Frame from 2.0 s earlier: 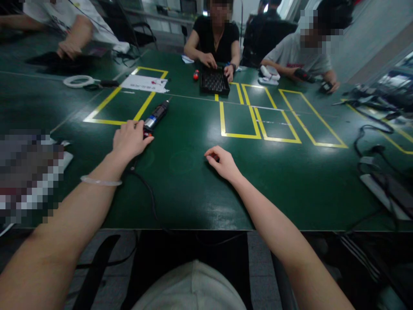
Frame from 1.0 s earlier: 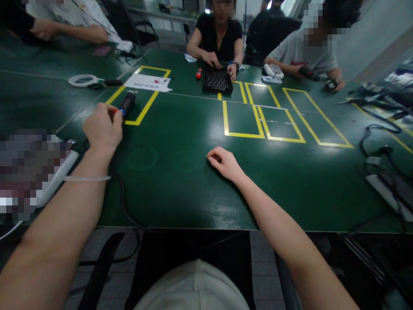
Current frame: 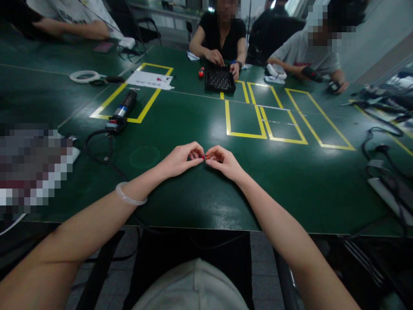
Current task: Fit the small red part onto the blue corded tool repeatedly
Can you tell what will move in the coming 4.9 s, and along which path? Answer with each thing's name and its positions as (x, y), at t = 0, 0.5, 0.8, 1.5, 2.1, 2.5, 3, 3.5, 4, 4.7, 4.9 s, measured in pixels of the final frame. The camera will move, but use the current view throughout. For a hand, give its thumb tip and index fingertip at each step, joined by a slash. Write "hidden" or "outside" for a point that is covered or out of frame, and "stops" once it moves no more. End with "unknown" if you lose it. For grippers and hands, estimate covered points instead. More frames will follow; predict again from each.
blue and black corded electric screwdriver: (124, 109) (124, 109) (124, 109) (124, 109) (124, 109) (153, 118) (201, 134) (211, 141) (212, 140) (157, 117) (136, 112)
small red part: (205, 158) (205, 158) (205, 159) (205, 158) (204, 158) (205, 157) (207, 155) (206, 157) (203, 156) (150, 131) (130, 127)
left hand: (204, 160)/(203, 157) (203, 160)/(203, 156) (204, 157)/(205, 155) (203, 161)/(205, 157) (132, 129)/(115, 119) unknown

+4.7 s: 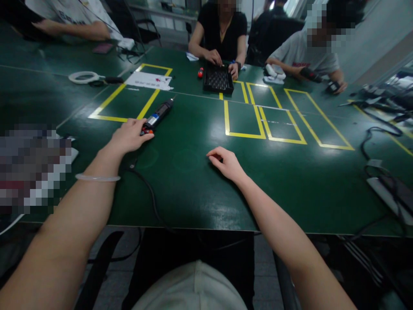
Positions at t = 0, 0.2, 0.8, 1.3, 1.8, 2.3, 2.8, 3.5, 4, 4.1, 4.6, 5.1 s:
blue and black corded electric screwdriver: (156, 117) (135, 112) (120, 108) (123, 110) (123, 110) (123, 110) (123, 110) (121, 110) (136, 114) (139, 115) (199, 135) (204, 138)
small red part: (149, 132) (129, 128) (109, 120) (189, 147) (201, 158) (201, 156) (202, 157) stops
left hand: (152, 135)/(147, 122) (134, 130)/(125, 119) (117, 119)/(107, 123) (190, 144)/(191, 142) (200, 159)/(200, 151) (201, 159)/(200, 157) (199, 156)/(199, 156) (130, 132)/(111, 124) unknown
right hand: (210, 158)/(207, 159) (210, 158)/(207, 159) (209, 159)/(206, 160) (206, 162)/(203, 155) (201, 163)/(201, 160) (203, 159)/(205, 156) (204, 162)/(205, 158) (206, 160)/(207, 156) (206, 159)/(207, 156) (206, 159)/(207, 155) (209, 156)/(211, 152) (206, 158)/(207, 157)

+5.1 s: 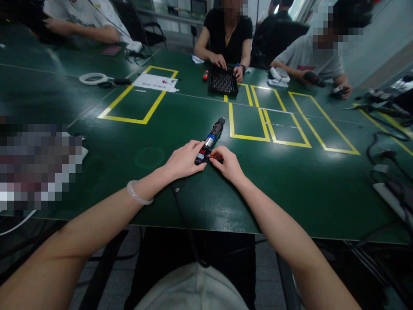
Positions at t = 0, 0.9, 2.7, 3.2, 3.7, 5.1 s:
blue and black corded electric screwdriver: (211, 139) (212, 138) (126, 106) stops
small red part: (210, 157) (206, 155) (121, 115) (203, 156) (207, 159) (209, 159)
left hand: (205, 163)/(205, 144) (207, 157)/(203, 143) (127, 116)/(122, 115) (202, 157)/(210, 143) (206, 165)/(211, 152) (206, 159)/(206, 157)

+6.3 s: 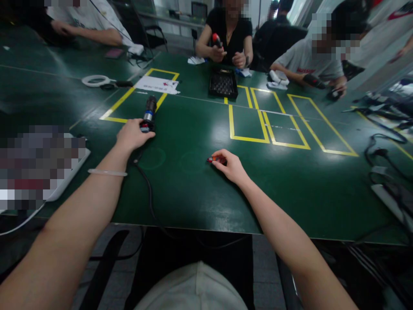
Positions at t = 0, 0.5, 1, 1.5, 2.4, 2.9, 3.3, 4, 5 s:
blue and black corded electric screwdriver: (148, 114) (206, 136) (217, 142) (218, 142) (179, 124) (132, 110) (131, 111) (136, 111) (136, 111)
small red part: (210, 159) (212, 157) (212, 158) (211, 158) (156, 136) (128, 125) (123, 123) (203, 158) (208, 162)
left hand: (156, 134)/(145, 124) (201, 158)/(200, 142) (209, 164)/(209, 148) (210, 164)/(209, 149) (175, 141)/(168, 130) (134, 130)/(120, 119) (129, 127)/(119, 124) (206, 159)/(210, 148) (207, 165)/(206, 161)

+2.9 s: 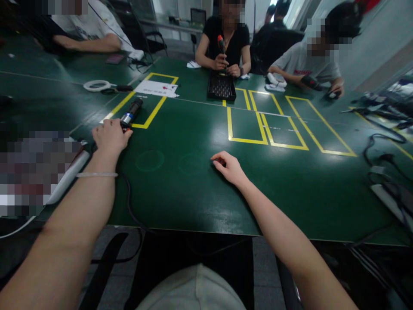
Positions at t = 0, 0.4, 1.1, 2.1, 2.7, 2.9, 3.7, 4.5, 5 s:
blue and black corded electric screwdriver: (131, 114) (130, 115) (133, 116) (133, 116) (133, 116) (133, 116) hidden (213, 145) (213, 145)
small red part: (127, 128) (122, 126) (201, 160) (206, 164) (207, 162) stops
left hand: (134, 133)/(120, 123) (128, 130)/(119, 127) (204, 161)/(208, 150) (205, 167)/(204, 163) (190, 148)/(188, 145) (155, 130)/(144, 118) unknown
right hand: (214, 163)/(212, 162) (214, 163)/(212, 162) (206, 170)/(205, 161) (207, 166)/(209, 164) (210, 166)/(210, 163) (210, 166)/(211, 162) (208, 166)/(210, 164) (210, 164)/(213, 161) (211, 164)/(209, 162)

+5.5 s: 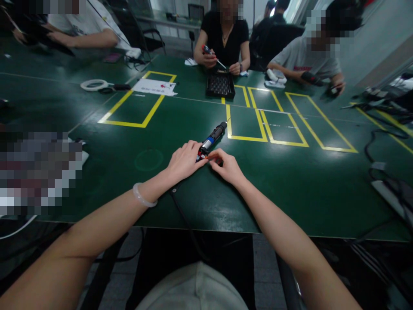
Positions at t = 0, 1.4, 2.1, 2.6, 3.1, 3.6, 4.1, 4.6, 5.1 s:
blue and black corded electric screwdriver: (211, 141) (129, 112) (130, 114) (130, 114) (130, 114) (130, 114) (129, 113) (134, 115) (184, 127)
small red part: (205, 157) (122, 122) (205, 162) (206, 158) stops
left hand: (206, 159)/(203, 147) (126, 121)/(118, 123) (209, 159)/(211, 153) (207, 162)/(206, 159) (206, 161)/(203, 164) (206, 162)/(203, 166) (137, 126)/(119, 115) (145, 137)/(129, 129) (185, 150)/(178, 136)

